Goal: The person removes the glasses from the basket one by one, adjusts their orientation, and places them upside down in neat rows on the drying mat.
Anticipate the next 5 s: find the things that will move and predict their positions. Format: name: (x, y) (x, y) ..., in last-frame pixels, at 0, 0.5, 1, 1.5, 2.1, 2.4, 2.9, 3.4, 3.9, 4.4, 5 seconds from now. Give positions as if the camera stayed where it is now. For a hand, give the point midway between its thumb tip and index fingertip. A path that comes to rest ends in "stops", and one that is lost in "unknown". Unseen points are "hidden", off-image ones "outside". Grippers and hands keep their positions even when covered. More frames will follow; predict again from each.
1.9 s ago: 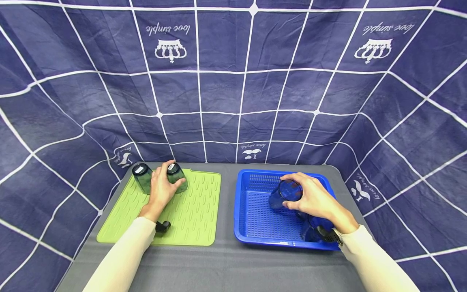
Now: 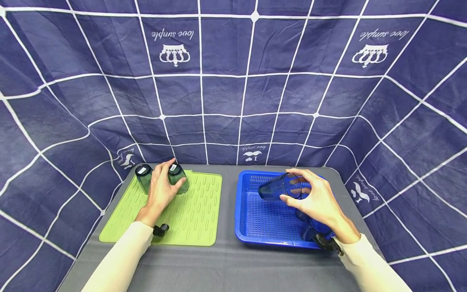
translucent blue-grey glass: (279, 187) (278, 186) (275, 185) (272, 185) (267, 185) (264, 185) (262, 186) (258, 188) (255, 188) (250, 189) (246, 191)
left hand: (174, 170) (176, 169) (183, 168) (191, 169) (202, 172) (207, 173) (218, 180) (226, 185) (231, 188) (235, 190) (238, 191)
right hand: (282, 186) (282, 184) (282, 183) (281, 183) (278, 183) (276, 183) (276, 186) (275, 187) (271, 186) (268, 187) (262, 188)

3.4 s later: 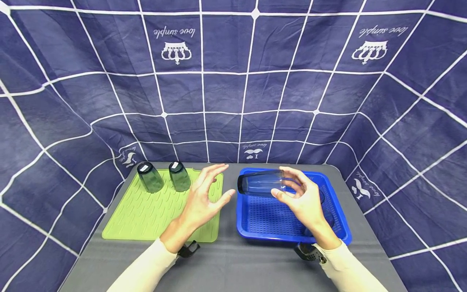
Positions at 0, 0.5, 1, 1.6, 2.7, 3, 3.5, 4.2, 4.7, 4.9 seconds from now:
translucent blue-grey glass: (260, 183) (256, 184) (252, 185) (247, 186) (248, 189) (249, 188) (244, 184) (237, 182) (235, 181) (233, 179)
left hand: (227, 181) (233, 183) (236, 185) (240, 187) (244, 191) (245, 189) (240, 185) (232, 182) (230, 181) (228, 179)
right hand: (276, 182) (272, 182) (269, 183) (264, 184) (263, 185) (264, 184) (258, 181) (251, 180) stops

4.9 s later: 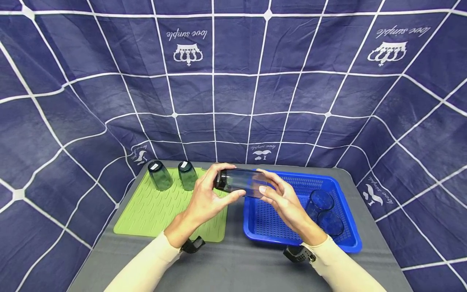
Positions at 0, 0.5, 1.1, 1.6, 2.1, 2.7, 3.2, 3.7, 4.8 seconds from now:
translucent blue-grey glass: (241, 182) (232, 177) (226, 174) (222, 171) (217, 167) (215, 167) (215, 168) (216, 170) (217, 176)
left hand: (236, 182) (226, 176) (221, 171) (213, 167) (208, 163) (210, 162) (212, 162) (214, 164) (215, 170)
right hand: (257, 181) (265, 178) (278, 178) (288, 178) (299, 176) (303, 175) (304, 174) (306, 178) (307, 192)

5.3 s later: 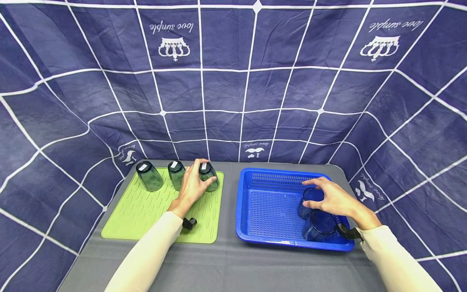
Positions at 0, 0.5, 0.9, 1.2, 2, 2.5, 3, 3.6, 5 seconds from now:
translucent blue-grey glass: (310, 203) (310, 203) (310, 203) (310, 203) (310, 205) (309, 202) (307, 197) (307, 193) (291, 189)
right hand: (301, 196) (302, 199) (303, 200) (304, 200) (305, 200) (305, 194) (306, 188) (306, 185) (299, 180)

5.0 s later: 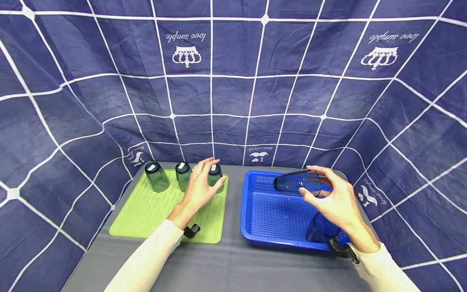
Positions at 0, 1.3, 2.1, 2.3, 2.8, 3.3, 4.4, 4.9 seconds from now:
translucent blue-grey glass: (297, 183) (275, 188) (261, 190) (258, 191) (251, 192) (247, 193) stops
left hand: (219, 170) (226, 178) (233, 183) (235, 185) (239, 190) (243, 195) (246, 198) (243, 199)
right hand: (303, 180) (284, 186) (273, 187) (271, 188) (267, 189) (266, 190) stops

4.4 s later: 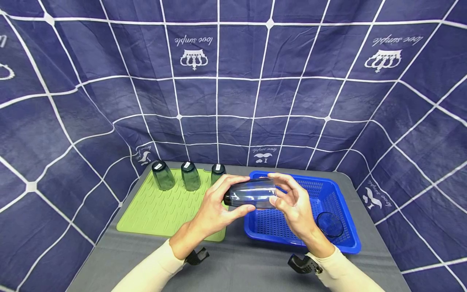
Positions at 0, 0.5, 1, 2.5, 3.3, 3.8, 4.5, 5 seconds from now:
translucent blue-grey glass: (250, 193) (251, 194) (250, 193) (229, 187) (216, 186) (208, 184) (192, 183) (182, 183)
left hand: (249, 195) (246, 197) (246, 195) (226, 188) (212, 187) (203, 185) (185, 183) (176, 181)
right hand: (269, 190) (268, 191) (268, 192) (289, 193) (300, 202) (308, 205) (313, 209) (317, 213)

